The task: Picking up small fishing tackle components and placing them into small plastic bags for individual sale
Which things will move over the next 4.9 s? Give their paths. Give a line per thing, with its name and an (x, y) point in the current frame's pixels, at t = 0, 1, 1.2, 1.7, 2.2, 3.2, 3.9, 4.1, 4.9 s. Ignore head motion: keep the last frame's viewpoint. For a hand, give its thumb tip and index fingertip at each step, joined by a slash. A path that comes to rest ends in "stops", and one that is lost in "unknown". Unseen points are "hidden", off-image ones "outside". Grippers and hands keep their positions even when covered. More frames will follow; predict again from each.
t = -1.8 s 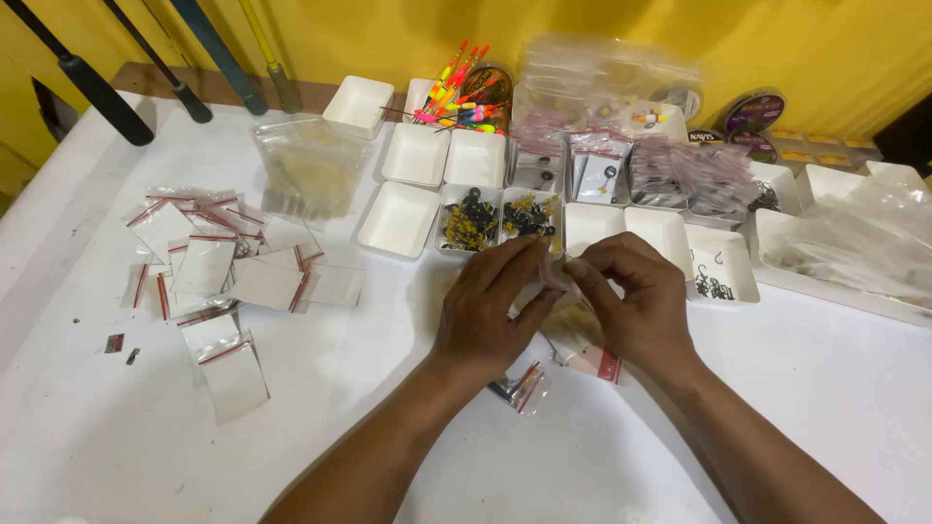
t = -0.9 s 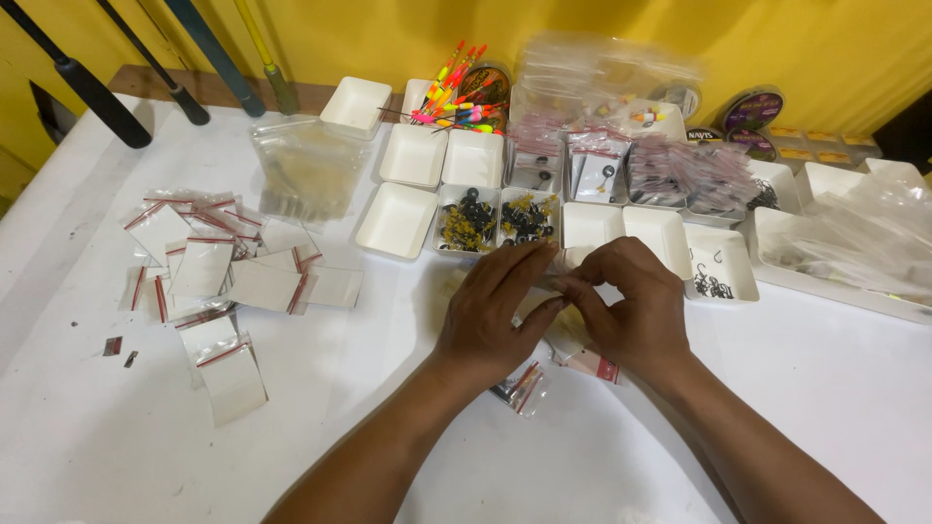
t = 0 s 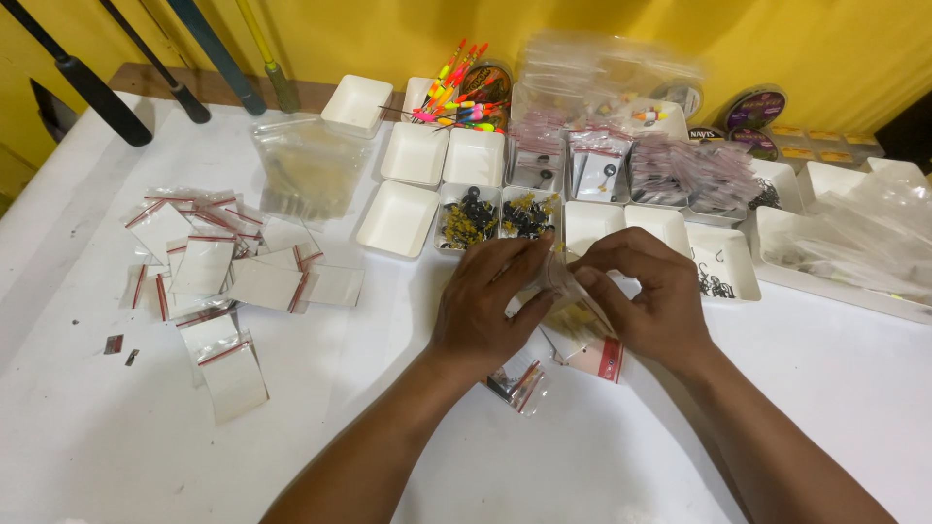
small zip bag with white card: (553, 277) (567, 284) (565, 285) (560, 288) (554, 282) (547, 282) (520, 258) (522, 257) (530, 268)
black ring tackle piece with yellow tip: hidden hidden hidden hidden hidden hidden (605, 256) (595, 258) (577, 270)
left hand: (550, 287)/(553, 240) (555, 291)/(574, 247) (559, 296)/(573, 255) (558, 299)/(566, 257) (566, 301)/(555, 237) (541, 272)/(542, 231) (508, 255)/(498, 215) (509, 255)/(495, 212) (525, 262)/(509, 216)
right hand: (577, 269)/(576, 275) (575, 294)/(571, 283) (573, 295)/(568, 286) (590, 278)/(582, 291) (590, 277)/(583, 272) (581, 289)/(576, 276) (610, 267)/(610, 244) (600, 274)/(603, 252) (586, 280)/(580, 266)

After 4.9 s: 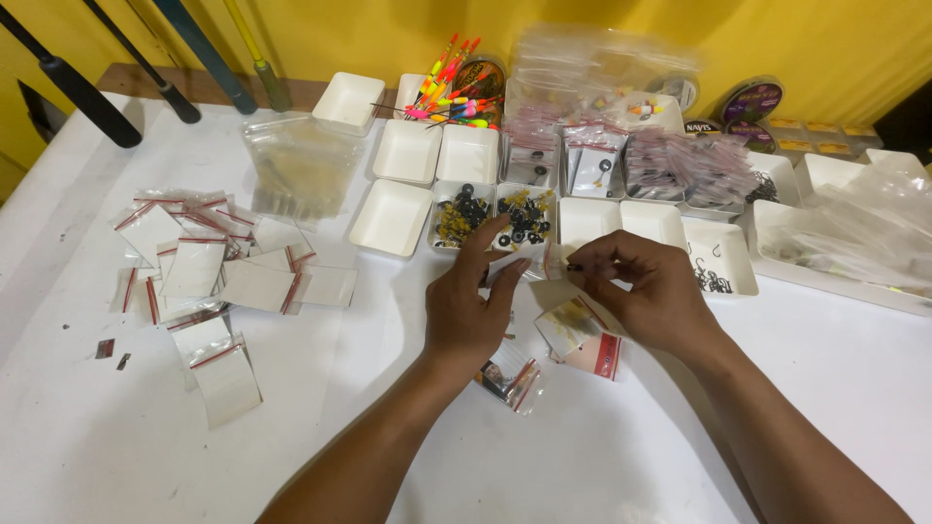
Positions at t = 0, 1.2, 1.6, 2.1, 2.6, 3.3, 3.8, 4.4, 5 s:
small zip bag with white card: (524, 265) (528, 269) (537, 267) (529, 262) (534, 262) (537, 270) (532, 265) (541, 269) (619, 177)
black ring tackle piece with yellow tip: (572, 266) (562, 268) (567, 266) (556, 263) (563, 264) (553, 276) (554, 274) (562, 280) hidden
left hand: (519, 259)/(503, 213) (530, 275)/(514, 225) (541, 280)/(533, 244) (527, 265)/(526, 235) (522, 265)/(529, 235) (529, 269)/(545, 239) (541, 274)/(538, 263) (545, 287)/(544, 271) (520, 259)/(519, 238)
right hand: (581, 277)/(575, 263) (572, 277)/(573, 258) (574, 273)/(583, 250) (581, 263)/(578, 251) (566, 276)/(587, 242) (561, 279)/(580, 246) (567, 270)/(597, 236) (574, 273)/(571, 274) (650, 175)/(662, 155)

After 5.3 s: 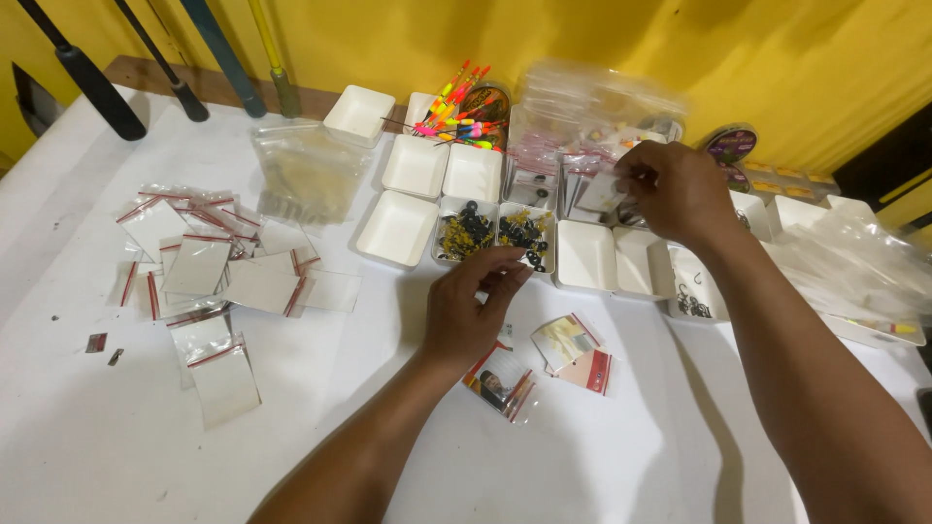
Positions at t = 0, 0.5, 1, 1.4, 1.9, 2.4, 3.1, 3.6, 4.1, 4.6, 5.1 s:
small zip bag with white card: (601, 191) (592, 192) (579, 187) (575, 185) (575, 183) (574, 183) (587, 181) (587, 179) (583, 175) (584, 183) (589, 191)
left hand: (522, 271)/(521, 254) (521, 269)/(521, 254) (519, 268)/(521, 257) (522, 270)/(525, 265) stops
right hand: (630, 184)/(624, 171) (605, 201)/(600, 166) (585, 192)/(584, 156) (580, 192)/(583, 167) (584, 179)/(589, 154) (576, 190)/(586, 177) (585, 196)/(629, 150) (600, 192)/(627, 140) (591, 193)/(619, 132) (571, 199)/(619, 135) (579, 212)/(632, 147)

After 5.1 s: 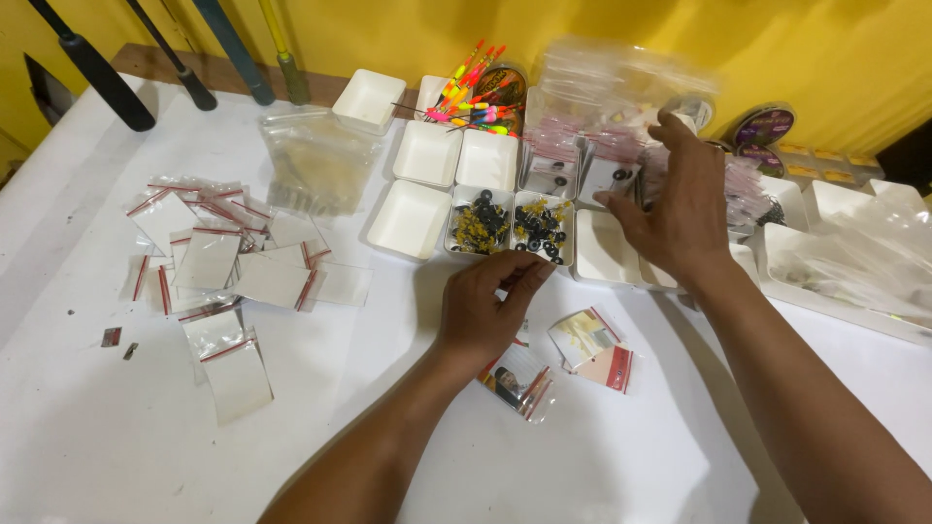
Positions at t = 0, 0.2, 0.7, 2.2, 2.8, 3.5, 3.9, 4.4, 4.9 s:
small zip bag with yellowish printed card: (582, 336) (582, 336) (585, 339) (574, 295) (585, 308) (584, 312) (585, 313) (572, 305) (576, 306)
left hand: (543, 265)/(543, 267) (540, 265)/(541, 265) (551, 277)/(552, 276) (583, 304)/(584, 263) (600, 339)/(608, 290) (589, 324)/(607, 283) (608, 336)/(616, 280) (578, 308)/(600, 281) (569, 299)/(590, 278)
right hand: (599, 202)/(658, 133) (614, 272)/(612, 230) (608, 359)/(592, 304) (608, 307)/(616, 315) (596, 313)/(607, 320) (604, 317)/(597, 318) (606, 312)/(606, 318) (602, 320)/(599, 315) (605, 326)/(596, 305)

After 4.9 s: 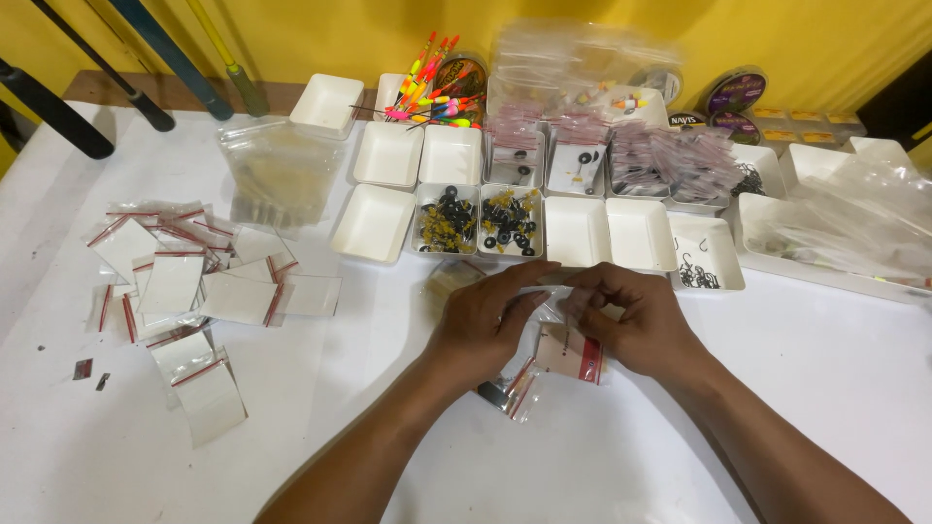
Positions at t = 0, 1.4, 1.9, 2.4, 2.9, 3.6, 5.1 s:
small zip bag with yellowish printed card: (545, 297) (544, 296) (469, 245) (466, 248) (468, 248) (493, 259) (504, 270)
black ring tackle piece with yellow tip: hidden hidden hidden hidden (501, 235) (539, 211) (518, 256)
left hand: (532, 292)/(552, 269) (548, 302)/(543, 281) (484, 252)/(469, 228) (482, 252)/(466, 224) (484, 251)/(471, 225) (511, 266)/(497, 235) (518, 276)/(508, 241)
right hand: (577, 315)/(566, 294) (558, 292)/(549, 248) (566, 232)/(561, 216) (514, 239)/(511, 228) (511, 239)/(513, 228) (550, 211)/(553, 200) (527, 262)/(528, 253)

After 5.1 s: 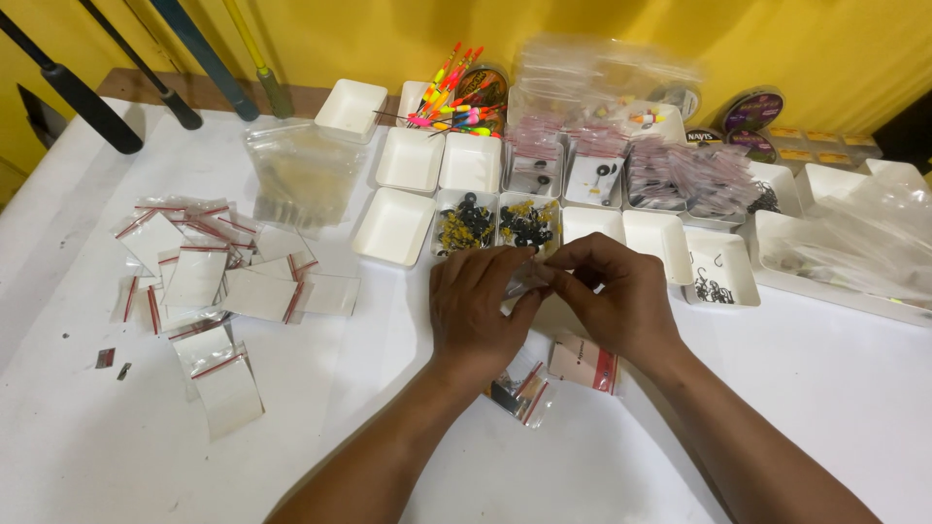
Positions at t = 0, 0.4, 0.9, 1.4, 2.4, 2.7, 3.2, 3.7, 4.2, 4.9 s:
small zip bag with yellowish printed card: (527, 279) (524, 271) (528, 272) (528, 275) (595, 173) (587, 176) (589, 178) stops
small zip bag with pink and red card: (585, 364) (585, 364) (585, 364) (585, 364) (585, 364) (585, 364) (585, 364) (585, 364) (607, 352) (546, 297)
black ring tackle piece with yellow tip: (542, 266) (527, 277) (540, 276) (552, 275) hidden hidden (600, 173) stops
left hand: (538, 286)/(531, 251) (537, 281)/(525, 244) (541, 286)/(531, 245) (534, 276)/(534, 258) (531, 266)/(519, 241) (523, 260)/(514, 241) (525, 261)/(515, 242) (611, 416)/(617, 353) (597, 357)/(605, 350) (533, 272)/(538, 269)
right hand: (549, 273)/(551, 263) (560, 263)/(559, 250) (559, 272)/(555, 262) (562, 272)/(570, 225) (625, 163)/(621, 148) (608, 174)/(607, 160) (623, 167)/(621, 139) (616, 265)/(625, 239) (610, 265)/(621, 242) (573, 277)/(564, 273)

